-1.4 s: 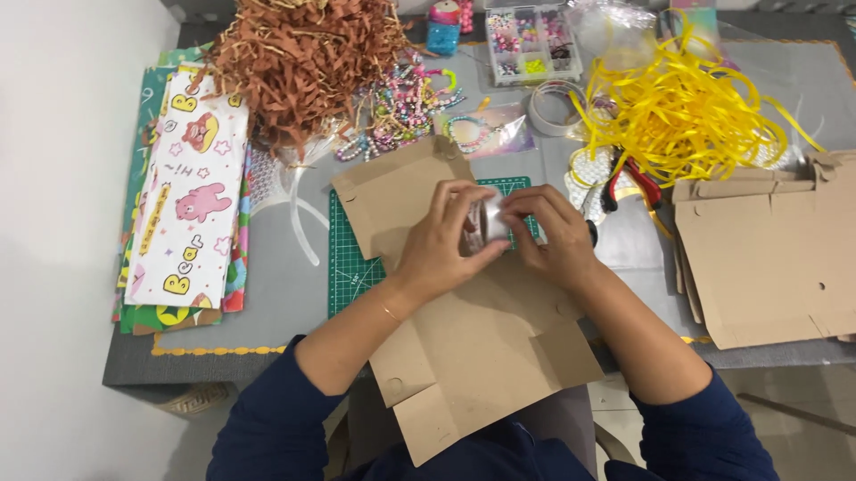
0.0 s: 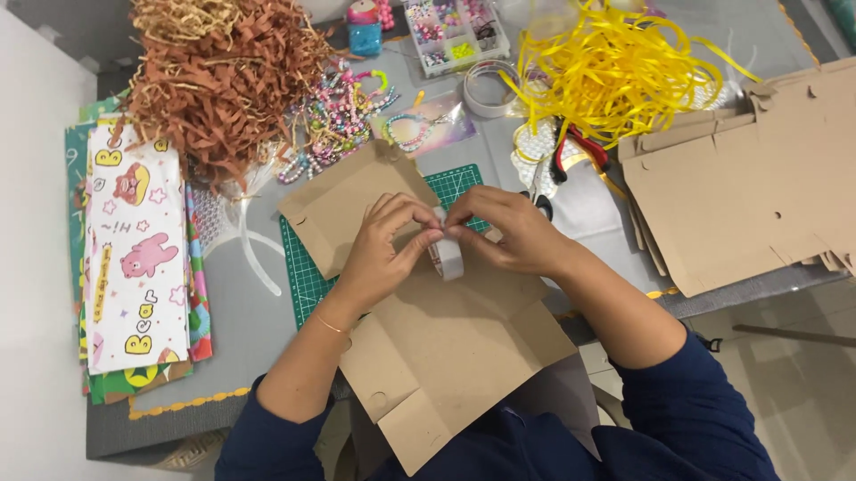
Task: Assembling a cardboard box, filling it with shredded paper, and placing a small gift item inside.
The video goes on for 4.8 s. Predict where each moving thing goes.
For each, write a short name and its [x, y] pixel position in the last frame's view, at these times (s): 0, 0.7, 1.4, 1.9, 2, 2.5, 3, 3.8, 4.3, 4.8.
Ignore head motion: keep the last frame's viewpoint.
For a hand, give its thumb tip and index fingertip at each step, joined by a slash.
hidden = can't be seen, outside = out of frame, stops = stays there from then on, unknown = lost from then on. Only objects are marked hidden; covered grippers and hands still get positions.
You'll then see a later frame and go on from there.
roll of clear tape: [445, 249] [385, 220] [405, 257] [411, 263] [410, 263] [411, 263] [406, 260] [529, 154] [559, 152] [560, 151]
black-handled scissors: [538, 198] [525, 209] [465, 230] [458, 231] [458, 231] [454, 231] [457, 228] [560, 141] [590, 129] [586, 130]
left hand: [443, 230]/[440, 230] [382, 188]/[376, 192] [413, 226]/[409, 220] [414, 229]/[411, 226] [414, 230]/[411, 226] [418, 228]/[415, 225] [414, 223]/[410, 221] [387, 192]/[392, 191] [396, 199]/[406, 181] [413, 203]/[418, 179]
right hand: [447, 227]/[447, 226] [529, 224]/[542, 197] [488, 251]/[478, 214] [482, 248]/[472, 219] [480, 249]/[471, 219] [475, 253]/[465, 221] [477, 242]/[464, 218] [553, 149]/[568, 126] [583, 143]/[612, 127] [443, 199]/[442, 174]

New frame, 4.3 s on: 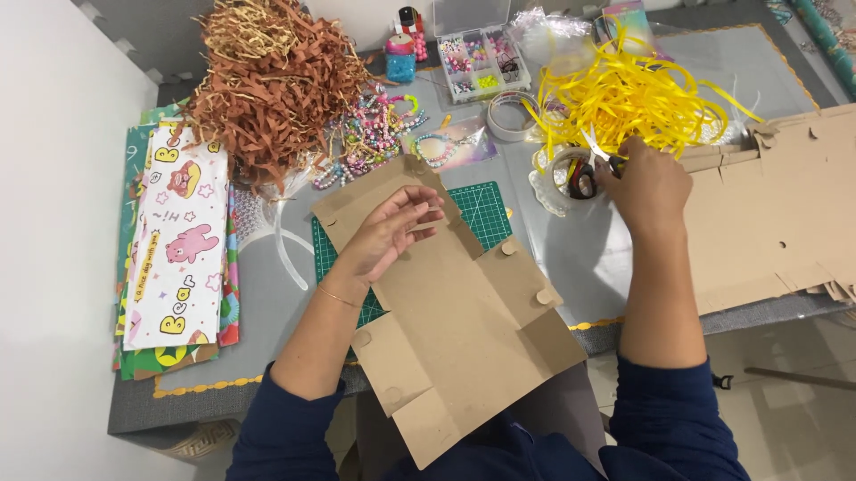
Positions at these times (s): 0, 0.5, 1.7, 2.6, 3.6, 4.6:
left hand: [425, 207]/[435, 192] [440, 212]/[445, 192] [446, 229]/[445, 220] stops
right hand: [598, 171]/[625, 158] [469, 210]/[468, 187] [482, 217]/[484, 215] [467, 219]/[473, 219] [463, 224]/[467, 224] [474, 216]/[475, 215]

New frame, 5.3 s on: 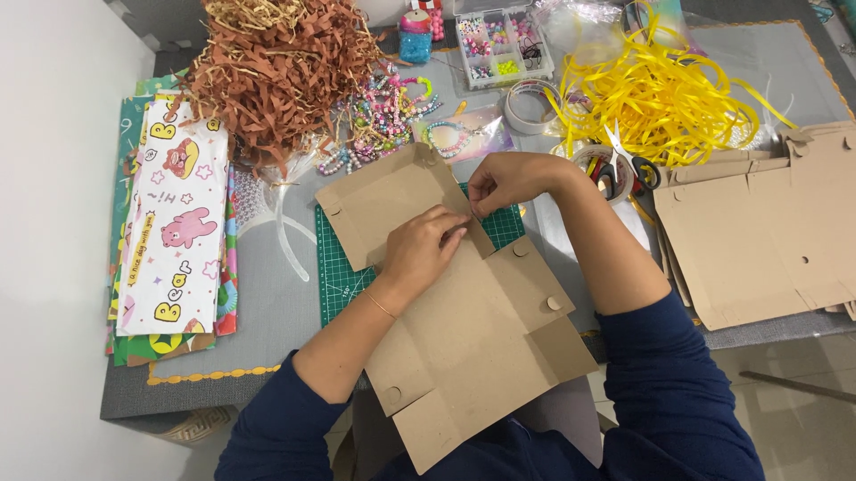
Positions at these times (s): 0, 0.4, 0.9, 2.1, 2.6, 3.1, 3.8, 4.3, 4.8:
left hand: [459, 228]/[462, 220] [460, 231]/[465, 222] [471, 243]/[470, 228] [467, 240]/[468, 232] stops

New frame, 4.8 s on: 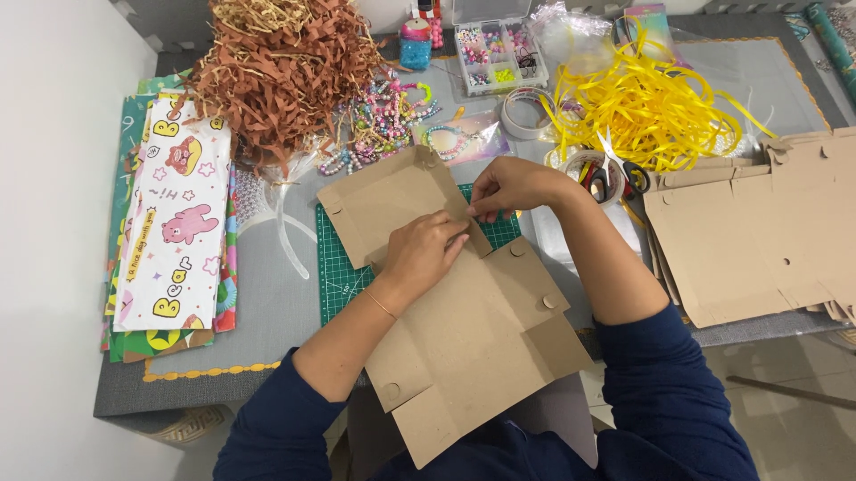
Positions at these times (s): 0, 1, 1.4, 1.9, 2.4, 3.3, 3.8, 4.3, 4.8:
brown foldable cardboard box: [451, 299] [451, 300] [451, 300] [456, 303] [455, 276] [443, 270] stops
left hand: [462, 236]/[464, 227] [460, 238]/[461, 233] [458, 238]/[460, 234] [398, 258]/[421, 246] [429, 380]/[455, 352] [496, 368]/[501, 371] [501, 364]/[505, 371] [498, 358]/[502, 362] [479, 375]/[499, 380]
right hand: [472, 218]/[473, 217] [475, 218]/[477, 220] [470, 220]/[478, 222] [567, 317]/[567, 282] [611, 311]/[622, 277] [511, 347]/[511, 351] [518, 352]/[510, 350] [517, 365]/[509, 362] [515, 386]/[526, 343]

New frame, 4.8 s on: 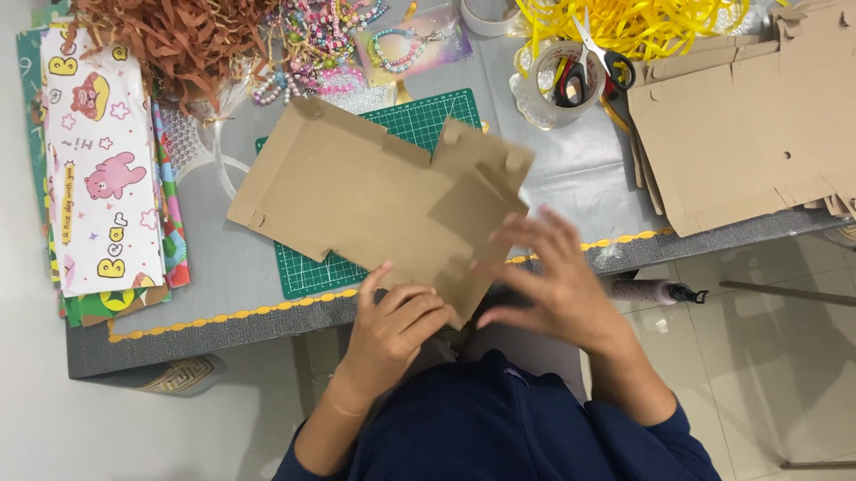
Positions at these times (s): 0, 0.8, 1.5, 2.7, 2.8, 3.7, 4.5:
brown foldable cardboard box: [387, 200] [421, 195] [411, 192] [413, 188] stops
left hand: [437, 309]/[456, 312] [413, 335]/[404, 297] [388, 314]/[386, 305] [390, 321]/[392, 318] [390, 322]/[393, 321] [414, 344]/[395, 314] [389, 319]/[390, 315]
right hand: [475, 316]/[483, 272] [442, 318]/[415, 316] [414, 309]/[411, 315] [404, 312]/[408, 322] [404, 313]/[407, 320] [411, 319]/[415, 321] [396, 300]/[384, 310]

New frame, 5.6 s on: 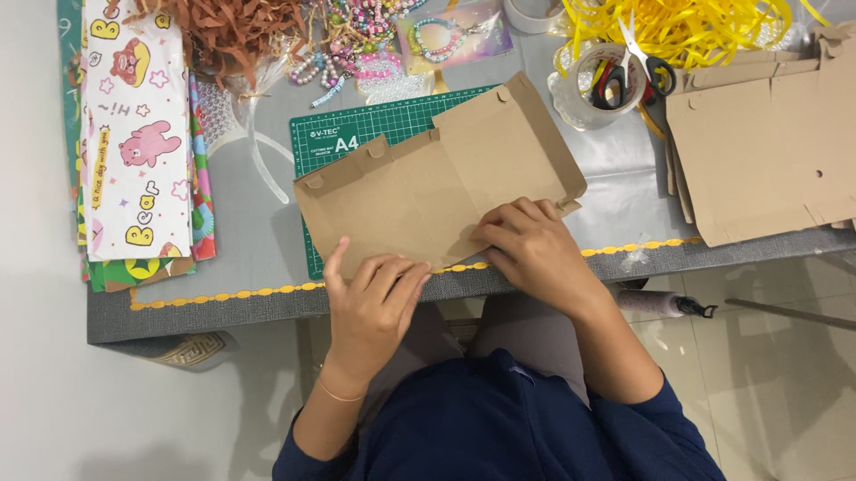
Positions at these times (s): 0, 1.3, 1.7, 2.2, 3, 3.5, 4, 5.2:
brown foldable cardboard box: [439, 187] [436, 209] [434, 209] [431, 209] [431, 207] [433, 208] [427, 231] [452, 221]
left hand: [426, 275]/[428, 265] [431, 286]/[437, 288] [434, 289]/[441, 290] [434, 290]/[439, 290] [438, 281]/[431, 274] [436, 282]/[429, 270] [385, 288]/[372, 271] [442, 291]/[448, 288]
right hand: [483, 252]/[481, 245] [451, 262]/[446, 267] [449, 265]/[446, 272] [449, 268]/[448, 276] [444, 279]/[436, 270] [444, 274]/[446, 274] [475, 273]/[463, 270] [489, 289]/[480, 292]

